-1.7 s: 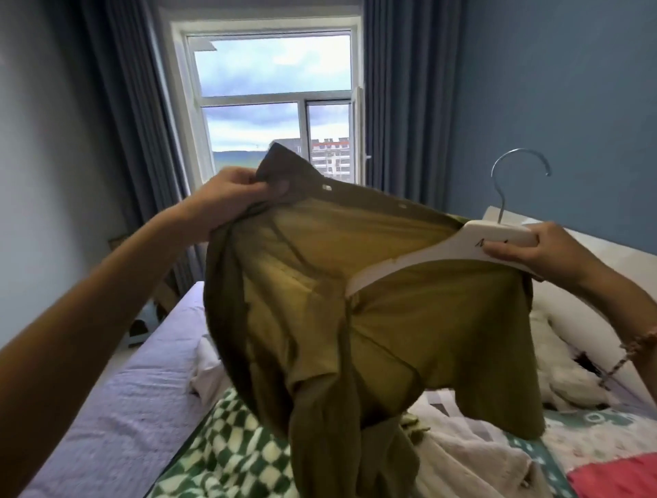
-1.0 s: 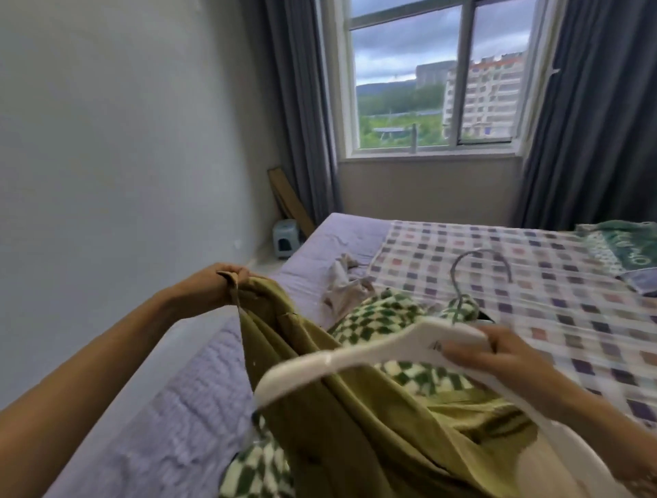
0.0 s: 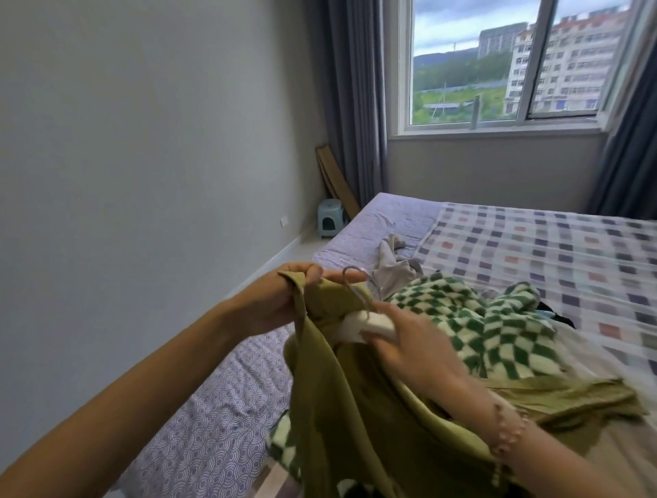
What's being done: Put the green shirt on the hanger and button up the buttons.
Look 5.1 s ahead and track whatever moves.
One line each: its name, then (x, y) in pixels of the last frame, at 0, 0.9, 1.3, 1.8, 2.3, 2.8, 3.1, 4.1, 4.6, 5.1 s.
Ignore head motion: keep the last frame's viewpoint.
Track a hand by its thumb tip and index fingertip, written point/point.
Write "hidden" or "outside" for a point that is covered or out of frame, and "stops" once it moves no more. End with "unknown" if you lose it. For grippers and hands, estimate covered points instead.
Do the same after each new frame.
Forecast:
olive green button-up shirt: (385, 436) (395, 430) (347, 423) (283, 439) (333, 394) (371, 331) (373, 309) (421, 357) (483, 380) (485, 370)
white hanger with metal hook: (368, 325) (341, 324) (305, 316) (276, 335) (261, 279) (337, 213) (349, 182) (450, 221) (507, 243) (500, 294)
left hand: (330, 293)/(309, 296) (323, 340)/(330, 319) (274, 333)/(306, 316) (243, 342)/(266, 328) (245, 300)/(255, 286) (334, 226)/(327, 214) (328, 194)/(341, 183) (382, 199)/(387, 223) (398, 268)/(382, 281) (446, 302)/(425, 306)
right hand: (365, 332)/(369, 301) (438, 361)/(421, 338) (406, 391)/(397, 379) (344, 390)/(345, 393) (404, 293)/(411, 298) (433, 136)/(432, 139) (435, 201)/(439, 174) (483, 245)/(487, 230) (577, 252)/(564, 285) (527, 316)/(534, 316)

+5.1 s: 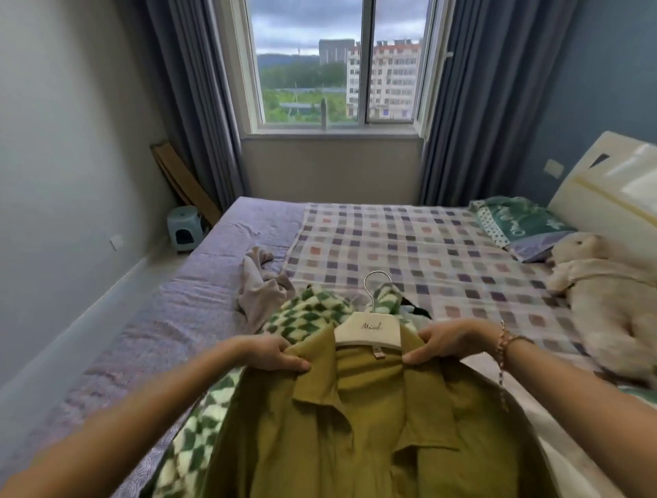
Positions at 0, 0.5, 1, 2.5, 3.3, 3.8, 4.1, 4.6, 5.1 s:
olive green button-up shirt: (370, 447) (366, 446) (371, 459) (371, 457) (371, 452) (368, 455) (370, 461) (370, 463) (375, 467)
left hand: (313, 362)/(289, 368) (318, 350)/(314, 340) (350, 411)/(339, 405) (361, 421)/(370, 427) (367, 424)/(369, 425) (363, 423)/(366, 425) (365, 476)/(352, 469) (351, 475)/(353, 482) (375, 492)/(376, 486)
right hand: (403, 365)/(407, 350) (389, 349)/(398, 338) (392, 433)/(393, 427) (373, 424)/(370, 423) (376, 420)/(376, 421) (378, 422)/(376, 418) (388, 471)/(384, 467) (387, 475)/(384, 473) (386, 489)/(384, 485)

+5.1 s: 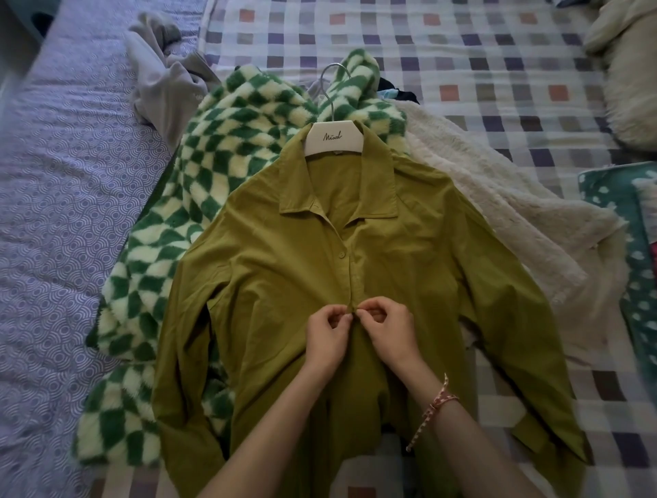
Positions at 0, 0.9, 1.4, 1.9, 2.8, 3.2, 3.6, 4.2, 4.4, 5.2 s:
olive green button-up shirt: (346, 287) (343, 286) (340, 281) (340, 282) (343, 287) (343, 291) (346, 293) (364, 301) stops
left hand: (347, 311)/(348, 305) (345, 310)/(349, 311) (339, 305)/(339, 305) (337, 301)/(339, 300) (321, 364)/(320, 350) (338, 357)/(336, 366) (340, 364)/(342, 369) (378, 378)/(376, 368) (374, 378)/(370, 368) (374, 379)/(376, 372)
right hand: (359, 308)/(358, 304) (350, 308)/(345, 306) (338, 293)/(341, 296) (348, 297)/(350, 295) (390, 352)/(389, 329) (377, 326)/(376, 323) (377, 334)/(375, 328) (388, 374)/(393, 376) (384, 374)/(385, 373) (381, 374)/(379, 374)

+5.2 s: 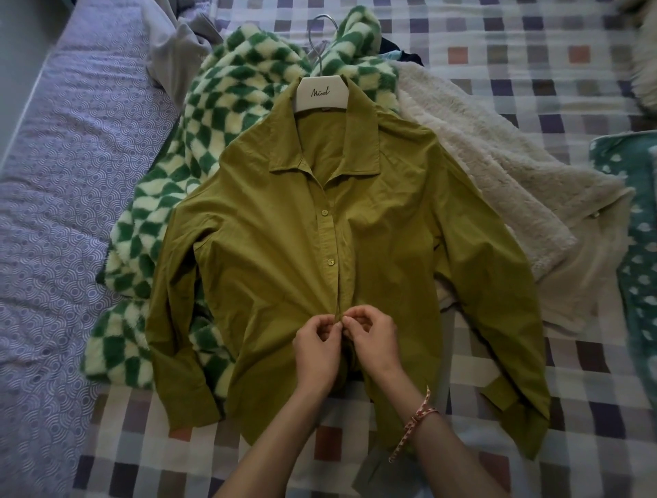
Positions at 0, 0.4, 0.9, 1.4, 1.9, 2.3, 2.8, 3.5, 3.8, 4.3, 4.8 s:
olive green button-up shirt: (331, 246) (333, 245) (334, 243) (324, 245) (327, 247) (324, 248) (327, 256) (325, 261) stops
left hand: (337, 318)/(339, 311) (343, 316)/(346, 318) (339, 310)/(343, 313) (322, 308)/(321, 314) (329, 364)/(325, 353) (319, 370)/(323, 369) (326, 384)/(339, 377) (341, 380)/(347, 389) (328, 391)/(329, 378) (333, 391)/(335, 389) (325, 383)/(339, 387)
right hand: (345, 316)/(343, 315) (349, 312)/(344, 308) (349, 305)/(348, 308) (363, 316)/(360, 316) (367, 350)/(360, 339) (337, 350)/(350, 339) (360, 368)/(361, 380) (354, 379)/(348, 368) (342, 381)/(341, 381) (343, 382)/(339, 379) (337, 380)/(336, 381)

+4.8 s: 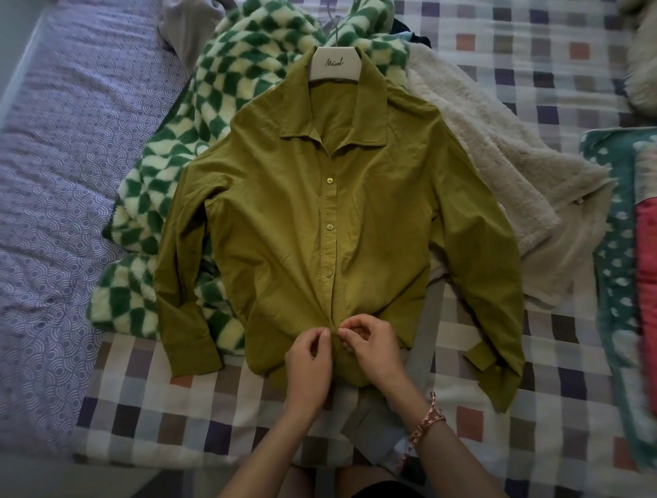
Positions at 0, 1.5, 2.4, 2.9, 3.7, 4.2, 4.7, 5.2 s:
olive green button-up shirt: (331, 221) (333, 220) (328, 223) (327, 228) (334, 234) stops
left hand: (327, 328)/(339, 331) (338, 322)/(341, 328) (331, 344)/(336, 349) (316, 376)/(318, 389) (355, 402)/(351, 394) (354, 400)/(359, 407) (350, 388)/(352, 395) (350, 384)/(353, 392)
right hand: (337, 328)/(337, 327) (347, 323)/(350, 320) (338, 366)/(333, 362) (350, 374)/(348, 379) (358, 396)/(361, 395) (360, 392)/(358, 393) (351, 381)/(357, 387) (359, 379)/(368, 376)

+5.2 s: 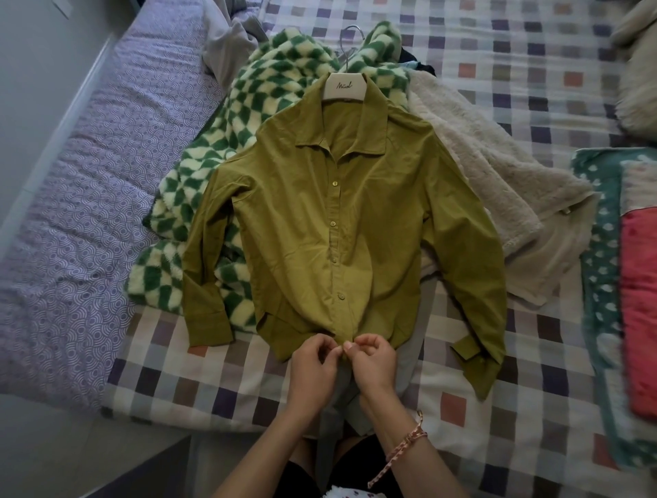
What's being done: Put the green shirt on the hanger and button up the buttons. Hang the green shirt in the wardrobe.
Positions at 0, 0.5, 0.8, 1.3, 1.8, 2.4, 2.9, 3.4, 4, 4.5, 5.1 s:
olive green button-up shirt: (334, 228) (334, 228) (335, 225) (335, 225) (332, 224) (295, 215) (64, 358) outside hidden hidden hidden
white hanger with metal hook: (345, 86) (345, 86) (345, 86) (345, 86) (331, 88) outside hidden hidden hidden hidden hidden
left hand: (338, 347)/(339, 352) (313, 346)/(318, 351) (296, 310)/(300, 313) (288, 155)/(294, 156) (255, 159)/(259, 154) (126, 44)/(114, 68) unknown
right hand: (346, 343)/(353, 339) (371, 341)/(370, 336) (387, 336)/(382, 333) (351, 112)/(358, 99) (331, 100)/(330, 82) outside unknown

